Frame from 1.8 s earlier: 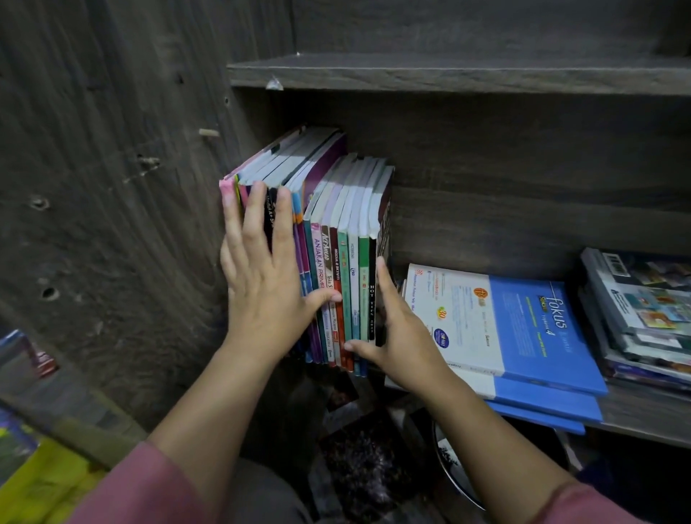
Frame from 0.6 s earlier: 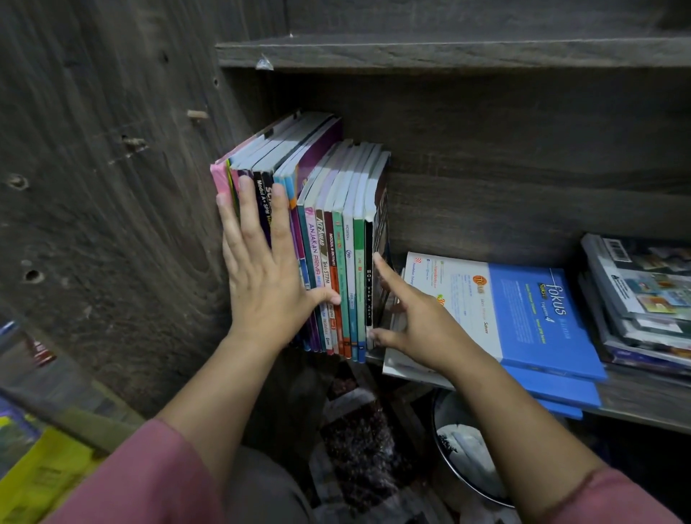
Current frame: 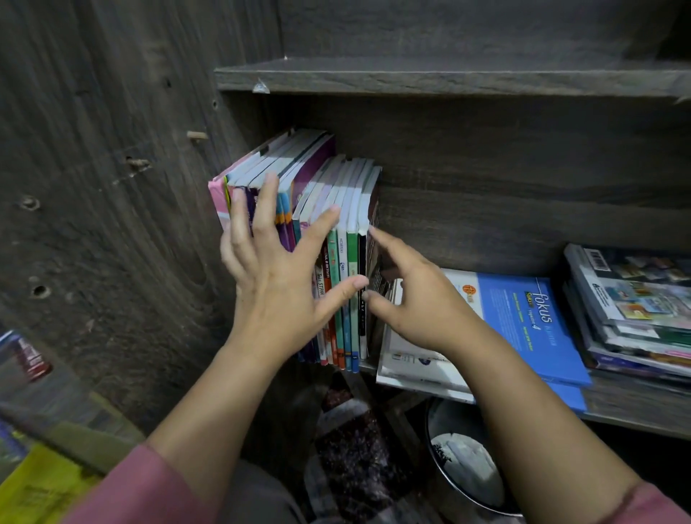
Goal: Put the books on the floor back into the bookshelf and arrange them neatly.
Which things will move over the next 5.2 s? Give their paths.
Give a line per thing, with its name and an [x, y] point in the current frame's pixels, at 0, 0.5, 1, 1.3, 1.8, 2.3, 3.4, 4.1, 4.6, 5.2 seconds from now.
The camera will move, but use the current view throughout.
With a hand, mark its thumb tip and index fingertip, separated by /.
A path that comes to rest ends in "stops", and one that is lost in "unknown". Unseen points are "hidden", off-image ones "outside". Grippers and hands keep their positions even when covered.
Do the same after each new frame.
left hand: [362, 272]/[328, 210] [324, 268]/[324, 215] [323, 274]/[324, 221] [329, 279]/[309, 212] [317, 281]/[297, 213] [322, 292]/[300, 218] [316, 283]/[293, 208] [358, 309]/[313, 215] [431, 373]/[431, 332] [433, 358]/[425, 323]
right hand: [364, 291]/[370, 222] [381, 283]/[356, 206] [378, 287]/[355, 204] [383, 286]/[356, 204] [384, 286]/[356, 206] [384, 286]/[358, 204] [384, 285]/[355, 204] [421, 302]/[387, 241] [522, 385]/[500, 334] [561, 351]/[545, 318]

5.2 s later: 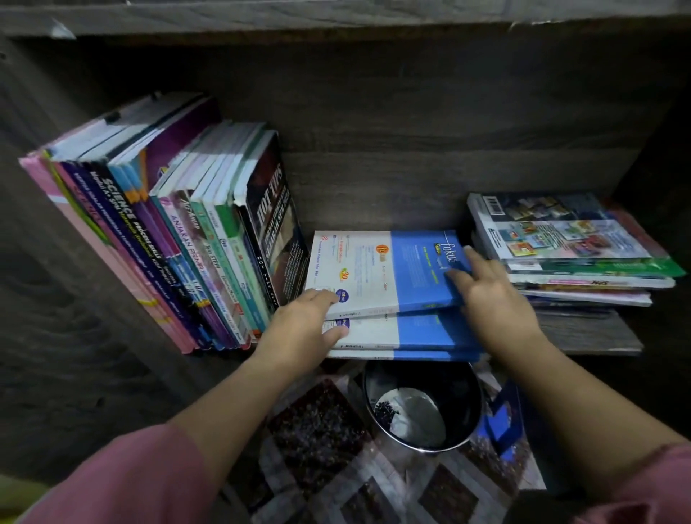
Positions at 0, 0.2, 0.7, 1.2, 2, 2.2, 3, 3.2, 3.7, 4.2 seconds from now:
blue and white Fokus book: [389, 271] [375, 258] [285, 214] [270, 229] [270, 229] [271, 218] [258, 140] [269, 229] stops
black Hot Tips book: [272, 221] [272, 221] [272, 221] [272, 221] [252, 172] [244, 188] [213, 264] [270, 372] [426, 260] [478, 205]
left hand: [348, 322]/[340, 290] [346, 303]/[331, 278] [304, 264]/[271, 190] [286, 257]/[229, 188] [250, 255]/[220, 236] [251, 258]/[212, 194] [183, 217]/[149, 240] [265, 212]/[231, 218] [455, 185]/[441, 157] [387, 258]/[409, 206]
right hand: [466, 295]/[451, 267] [444, 254]/[429, 235] [377, 279]/[359, 245] [351, 316]/[332, 286] [325, 300]/[305, 238] [318, 297]/[281, 235] [304, 305]/[268, 257] [321, 302]/[295, 301] [440, 227]/[445, 183] [555, 203]/[564, 139]

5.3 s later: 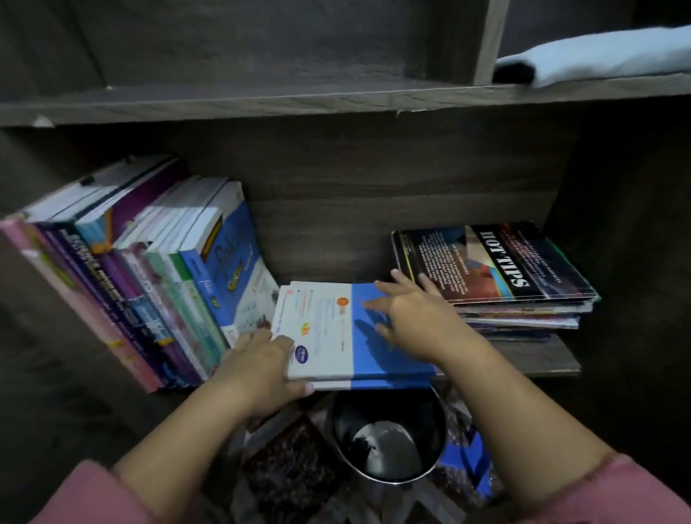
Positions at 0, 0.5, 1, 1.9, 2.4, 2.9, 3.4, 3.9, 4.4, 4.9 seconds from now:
blue and white Fokus book: [351, 332] [351, 332] [336, 328] [214, 270] [213, 282] [220, 281] stops
pair of blue and white Fokus books: [362, 384] [362, 384] [362, 384] [362, 384] [362, 384] [362, 384] [353, 330] [341, 315] [298, 282] [273, 271]
left hand: [317, 381]/[294, 335] [289, 329]/[276, 284] [208, 278]/[194, 240] [151, 266]/[159, 237] [198, 262]/[200, 227] [207, 265]/[201, 230] [212, 265]/[198, 231] [212, 265]/[200, 233] [207, 270]/[206, 244] [201, 279]/[202, 241]
right hand: [379, 316]/[363, 293] [367, 361]/[353, 316] [409, 351]/[365, 318] [249, 293]/[218, 222] [216, 337]/[223, 255] [329, 363]/[318, 320] [391, 386]/[359, 322] [375, 308]/[364, 297] [271, 273]/[258, 221] [254, 282]/[267, 227]

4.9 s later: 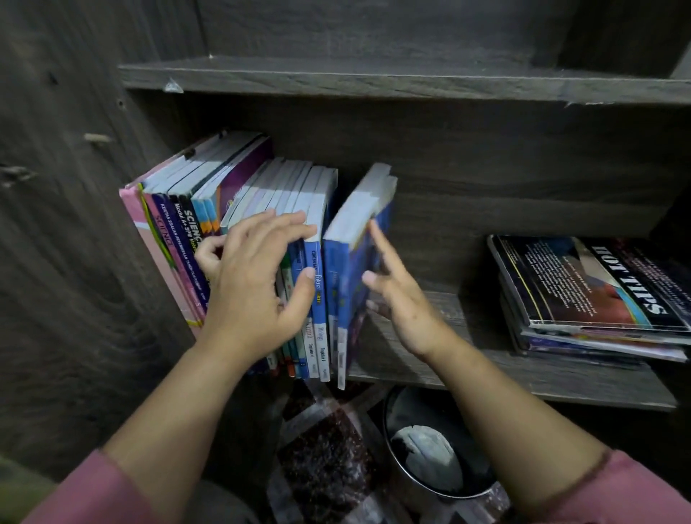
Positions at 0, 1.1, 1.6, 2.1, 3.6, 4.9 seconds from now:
pair of blue and white Fokus books: [356, 265] [336, 271] [334, 273] [332, 269] [339, 276] [323, 274]
orange Superb Matematik book with a thin companion book: hidden hidden [276, 339] [276, 339] [251, 235] [343, 392]
left hand: [308, 269]/[311, 228] [331, 294]/[290, 213] [301, 300]/[265, 200] [265, 273]/[224, 203] [261, 306]/[234, 286] [373, 297]/[338, 265]
right hand: [357, 277]/[369, 219] [345, 352]/[351, 263] [308, 336]/[350, 245] [300, 328]/[347, 247] [302, 369]/[345, 263] [403, 306]/[390, 310]

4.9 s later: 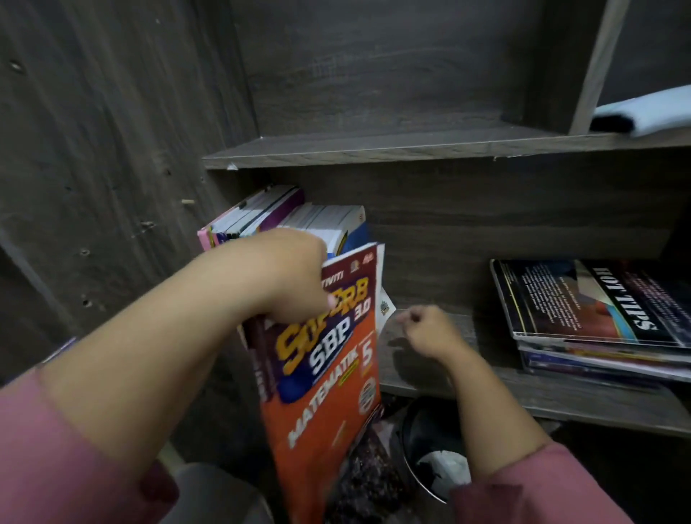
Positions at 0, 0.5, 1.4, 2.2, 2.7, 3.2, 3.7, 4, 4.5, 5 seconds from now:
black Hot Tips book: [599, 301] [599, 301] [599, 301] [599, 301] [599, 301] [593, 303] [560, 297] [471, 288] [383, 285] [373, 285]
orange Superb Matematik book with a thin companion book: [324, 362] [381, 285] [361, 282] [349, 283] [352, 295] stops
left hand: [340, 295]/[323, 276] [375, 226]/[360, 224] [304, 305]/[275, 256] [300, 325]/[255, 249] [367, 334]/[358, 295] [543, 342]/[553, 301] [487, 324]/[487, 306] [418, 309]/[412, 278] [320, 257]/[308, 240] [350, 276]/[307, 242]
right hand: [403, 319]/[393, 322] [375, 376]/[385, 315] [337, 365]/[366, 295] [345, 360]/[361, 279] [440, 344]/[448, 297] [621, 334]/[632, 311] [640, 285]/outside [492, 268]/[510, 240] [364, 328]/[381, 291] [355, 353]/[368, 297]

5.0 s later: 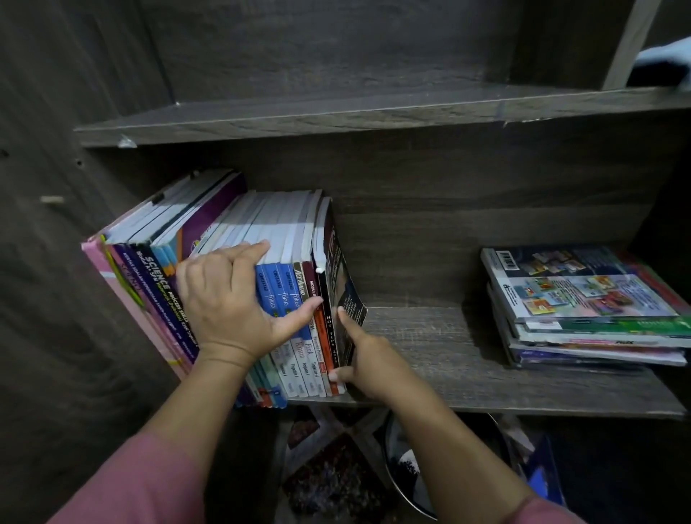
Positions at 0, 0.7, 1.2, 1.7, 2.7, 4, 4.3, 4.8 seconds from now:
bunch of colorful comic books: [578, 292] [578, 292] [581, 284] [585, 274] [347, 290] stops
left hand: [316, 287]/[256, 246] [510, 327]/[503, 290] [564, 322]/[541, 276] [553, 309]/[527, 297] [315, 220]/[311, 199] [492, 318]/[486, 286] [557, 350]/[553, 301] [557, 330]/[562, 288]
right hand: [328, 374]/[338, 303] [553, 294]/[559, 270] [587, 301]/[595, 282] [646, 274]/outside [342, 321]/[356, 261] [529, 293]/[517, 261] [590, 307]/[579, 275] [622, 291]/[637, 267]

